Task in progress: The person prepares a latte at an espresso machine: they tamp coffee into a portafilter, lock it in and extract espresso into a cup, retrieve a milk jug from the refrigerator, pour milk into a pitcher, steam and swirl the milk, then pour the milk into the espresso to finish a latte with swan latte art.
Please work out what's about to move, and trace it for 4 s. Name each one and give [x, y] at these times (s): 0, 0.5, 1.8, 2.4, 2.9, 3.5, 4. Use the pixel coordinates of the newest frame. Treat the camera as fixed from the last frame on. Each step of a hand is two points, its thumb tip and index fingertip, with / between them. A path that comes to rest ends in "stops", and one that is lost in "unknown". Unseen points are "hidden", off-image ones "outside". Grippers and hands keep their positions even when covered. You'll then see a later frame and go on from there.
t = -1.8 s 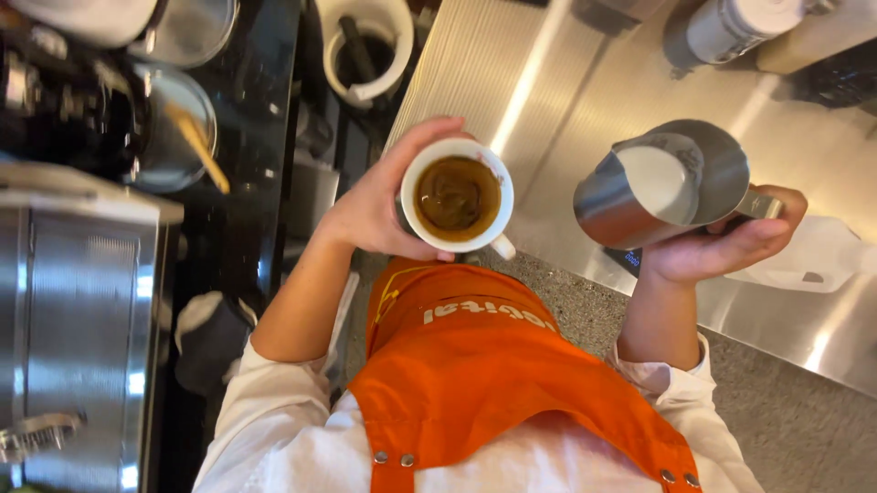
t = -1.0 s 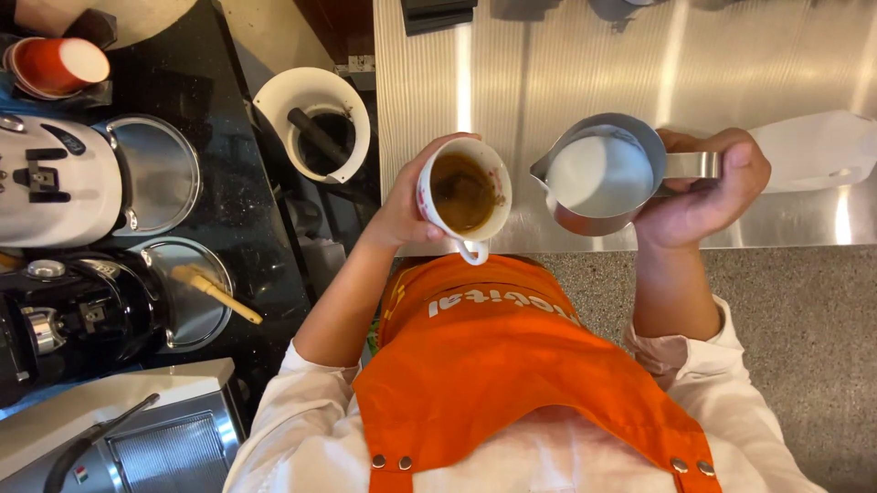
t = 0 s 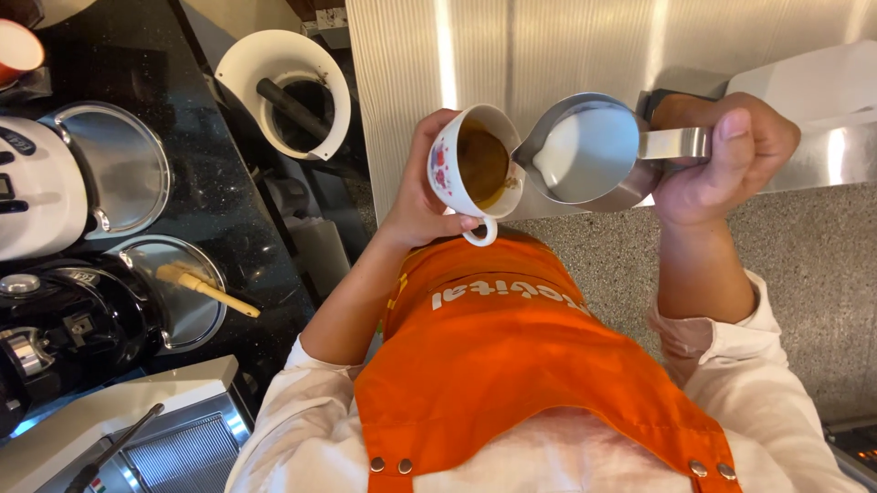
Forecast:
white floral cup: [477, 164] [489, 176] [496, 180] [495, 184] [495, 185] [498, 193] [500, 201]
steel milk pitcher: [589, 152] [590, 159] [624, 168] [621, 172] [617, 179] [612, 173] [601, 180]
left hand: [478, 220]/[456, 116] [492, 238]/[467, 135] [493, 237]/[480, 138] [492, 242]/[481, 141] [490, 245]/[476, 147] [493, 253]/[480, 155] [494, 262]/[483, 160]
right hand: [738, 120]/[694, 148] [706, 122]/[677, 143] [747, 135]/[721, 152] [744, 140]/[722, 158] [729, 145]/[712, 160] [717, 136]/[699, 153] [688, 144]/[678, 156]

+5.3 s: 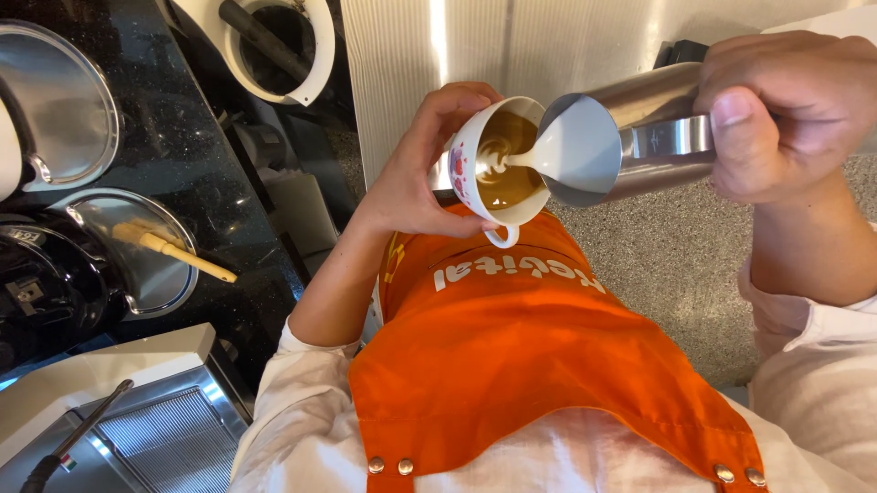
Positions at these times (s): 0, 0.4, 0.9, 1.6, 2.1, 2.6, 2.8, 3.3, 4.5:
white floral cup: [502, 162] [498, 163] [495, 165] [480, 171] [470, 176] [468, 178] [469, 177] [475, 175] [485, 174]
steel milk pitcher: [621, 140] [615, 139] [613, 138] [592, 142] [572, 150] [580, 152] [587, 152] [621, 147] [673, 129]
left hand: [494, 231]/[482, 113] [492, 232]/[479, 114] [489, 233]/[474, 117] [477, 238]/[456, 126] [471, 241]/[442, 132] [470, 242]/[438, 133] [469, 240]/[437, 132] [471, 239]/[438, 129] [477, 238]/[449, 130]
right hand: [725, 99]/[710, 116] [716, 97]/[709, 118] [706, 95]/[705, 116] [671, 105]/[684, 123] [647, 114]/[659, 130] [658, 123]/[673, 134] [671, 124]/[681, 135] [722, 129]/[716, 128] [794, 105]/[812, 145]

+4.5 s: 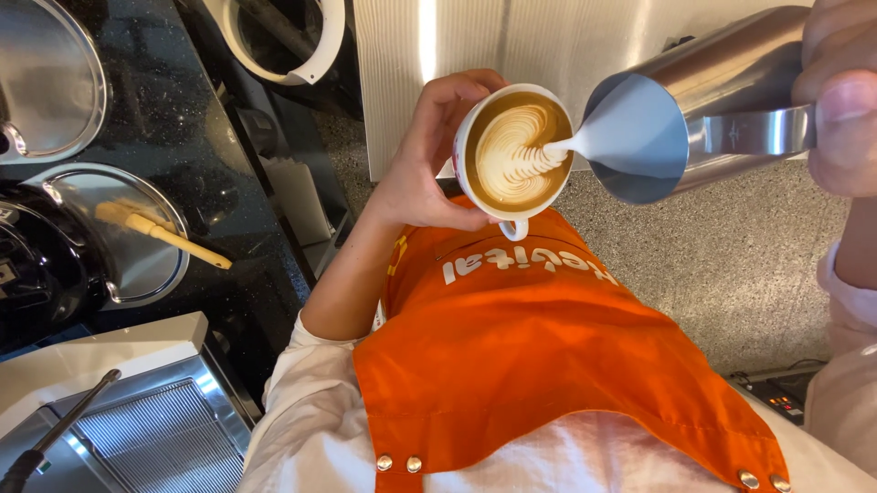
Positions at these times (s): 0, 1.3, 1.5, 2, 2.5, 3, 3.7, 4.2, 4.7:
white floral cup: [514, 152] [516, 165] [516, 167] [520, 170] [523, 173] [529, 171] [531, 165] [534, 154] [539, 151]
steel milk pitcher: [692, 116] [632, 127] [628, 125] [653, 117] [686, 118] [698, 109] [705, 103] [722, 94] [717, 89]
left hand: [500, 219]/[482, 103] [506, 235]/[486, 116] [507, 236]/[486, 118] [508, 240]/[487, 120] [506, 238]/[488, 125] [510, 241]/[494, 120] [512, 234]/[497, 115] [513, 225]/[500, 104] [517, 222]/[506, 97]
right hand: [817, 91]/[828, 133] [718, 117]/[720, 118] [716, 116]/[715, 117] [763, 105]/[753, 106] [804, 123]/[783, 115] [818, 118]/[795, 111] [820, 110]/[802, 100] [836, 101]/[816, 91] [838, 93]/[819, 82]

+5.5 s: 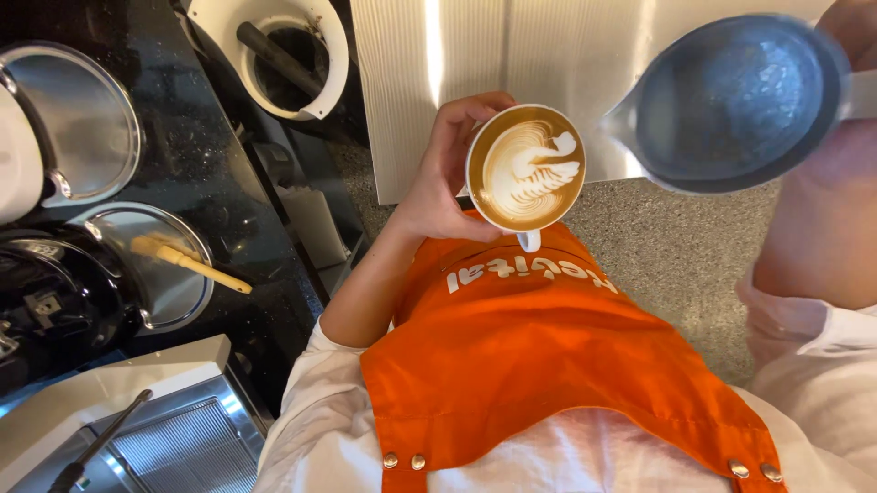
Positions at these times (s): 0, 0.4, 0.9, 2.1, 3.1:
white floral cup: [525, 168] [524, 156] [532, 125] [527, 94] [469, 96]
steel milk pitcher: [729, 104] [716, 78] [581, 76] [588, 46] [588, 46]
left hand: [508, 232]/[489, 121] [513, 220]/[494, 107] [536, 190]/[495, 79] [547, 143]/[491, 56] [498, 129]/[440, 74]
right hand: [822, 72]/[795, 69] [844, 93]/[804, 90] [610, 108]/[597, 126] [568, 157]/[558, 150] [509, 138]/[501, 135]

